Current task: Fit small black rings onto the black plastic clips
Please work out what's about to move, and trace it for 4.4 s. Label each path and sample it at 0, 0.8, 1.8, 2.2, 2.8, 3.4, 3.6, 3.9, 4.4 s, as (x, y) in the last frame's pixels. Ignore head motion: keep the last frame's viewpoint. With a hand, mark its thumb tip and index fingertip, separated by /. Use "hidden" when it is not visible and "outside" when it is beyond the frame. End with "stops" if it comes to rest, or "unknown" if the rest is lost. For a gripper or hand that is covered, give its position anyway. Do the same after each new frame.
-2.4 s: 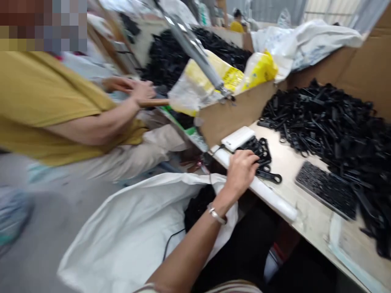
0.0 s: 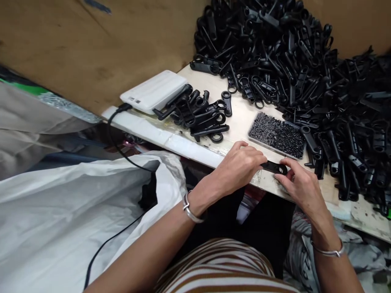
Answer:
small black ring: hidden hidden hidden hidden hidden (286, 141) (287, 146) (290, 155) (291, 157)
left hand: (259, 164)/(262, 167) (262, 168)/(264, 170) (256, 130)/(254, 139) (261, 119)/(262, 125) (266, 123)/(272, 125) (283, 143)/(285, 133) (285, 146)/(287, 137) (287, 151)/(288, 142) (293, 159)/(288, 149)
right hand: (279, 171)/(279, 163) (290, 178)/(285, 176) (283, 143)/(282, 146) (283, 142)/(283, 144) (287, 141)/(284, 146) (289, 144)/(289, 143) (293, 148)/(293, 145) (293, 157)/(293, 152) (295, 159)/(297, 155)

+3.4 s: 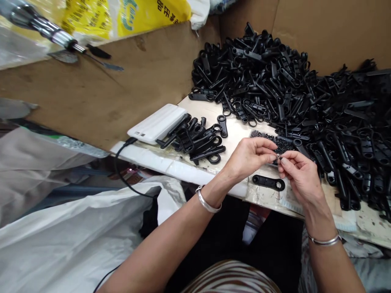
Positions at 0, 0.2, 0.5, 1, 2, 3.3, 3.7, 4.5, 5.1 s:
small black ring: (278, 157) (279, 162) (283, 169) (284, 173) (281, 173) (282, 187) (278, 188) (283, 188) hidden
left hand: (276, 159)/(276, 150) (278, 162)/(279, 153) (280, 167)/(280, 158) (285, 175)/(280, 164) (280, 179)/(281, 171) (262, 188)/(267, 186) (261, 185)/(266, 188) stops
right hand: (280, 160)/(281, 158) (284, 164)/(285, 160) (286, 172)/(287, 167) (287, 174)/(290, 170) (283, 177)/(281, 176) (286, 191)/(283, 194) (282, 193)/(278, 195) (287, 190)/(285, 194) (279, 190)/(278, 196)

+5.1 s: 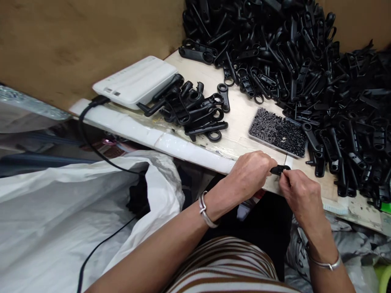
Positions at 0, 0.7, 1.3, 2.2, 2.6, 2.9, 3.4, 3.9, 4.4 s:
black plastic clip: (277, 169) (278, 170) (278, 169) (290, 170) (293, 171) (366, 149) hidden hidden hidden
black plastic clip: (208, 128) (208, 128) (208, 128) (208, 128) (208, 128) (211, 127) (215, 126) (247, 140) (279, 163)
left hand: (265, 169)/(269, 174) (265, 169)/(269, 173) (268, 169)/(270, 176) (281, 179)/(284, 182) (291, 182)/(291, 182) unknown
right hand: (285, 175)/(282, 181) (287, 174)/(287, 185) (292, 177)/(285, 178) (290, 174)/(296, 163) (294, 173)/(299, 157) (376, 148)/(389, 124) unknown

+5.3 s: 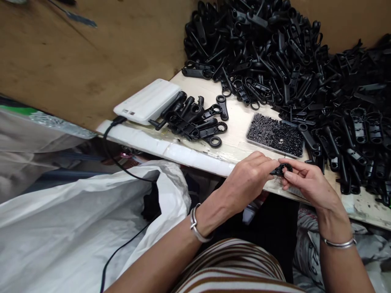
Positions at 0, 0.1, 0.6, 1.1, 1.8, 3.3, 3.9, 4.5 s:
black plastic clip: (279, 170) (279, 171) (278, 174) (273, 169) (269, 168) stops
left hand: (275, 173)/(279, 170) (274, 174)/(279, 170) (272, 178)/(278, 173) (268, 167)/(267, 164) (260, 130)/(257, 140) unknown
right hand: (284, 174)/(277, 161) (284, 174)/(277, 163) (284, 178)/(277, 166) (296, 154)/(291, 151) (287, 145)/(286, 152) (297, 152)/(294, 152) (297, 156)/(292, 155) (296, 155)/(293, 152)

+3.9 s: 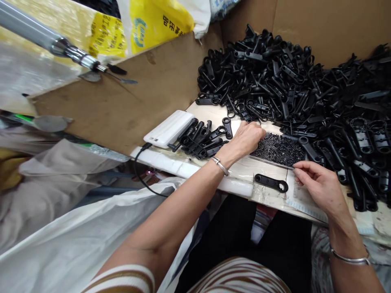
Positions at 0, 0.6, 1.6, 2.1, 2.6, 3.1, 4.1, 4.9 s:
small black ring: (293, 168) (294, 168) (332, 191) (343, 206) (324, 204) (321, 204) (299, 200) (297, 203)
left hand: (253, 138)/(259, 143) (267, 145)/(269, 144) (297, 211)/(293, 213) (272, 195)/(279, 194) (268, 163)/(266, 171) (272, 165)/(270, 171) (304, 199)/(293, 195) (306, 209)/(295, 202)
right hand: (297, 170)/(294, 169) (295, 170)/(293, 165) (329, 194)/(332, 188) (343, 210)/(343, 205) (327, 206)/(327, 199) (323, 206)/(323, 200) (304, 203)/(306, 198) (298, 208)/(302, 205)

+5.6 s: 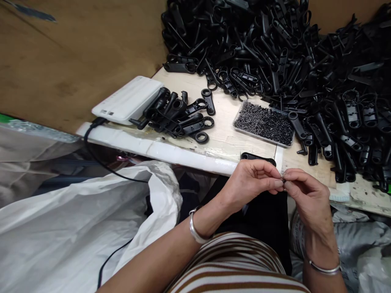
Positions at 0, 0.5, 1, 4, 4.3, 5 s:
black plastic clip: (258, 157) (258, 157) (266, 162) hidden (267, 166) (278, 170)
left hand: (293, 184)/(282, 179) (288, 184)/(279, 182) (256, 162)/(262, 164) unknown
right hand: (286, 184)/(286, 181) (285, 182)/(280, 183) (289, 176)/(286, 179) unknown

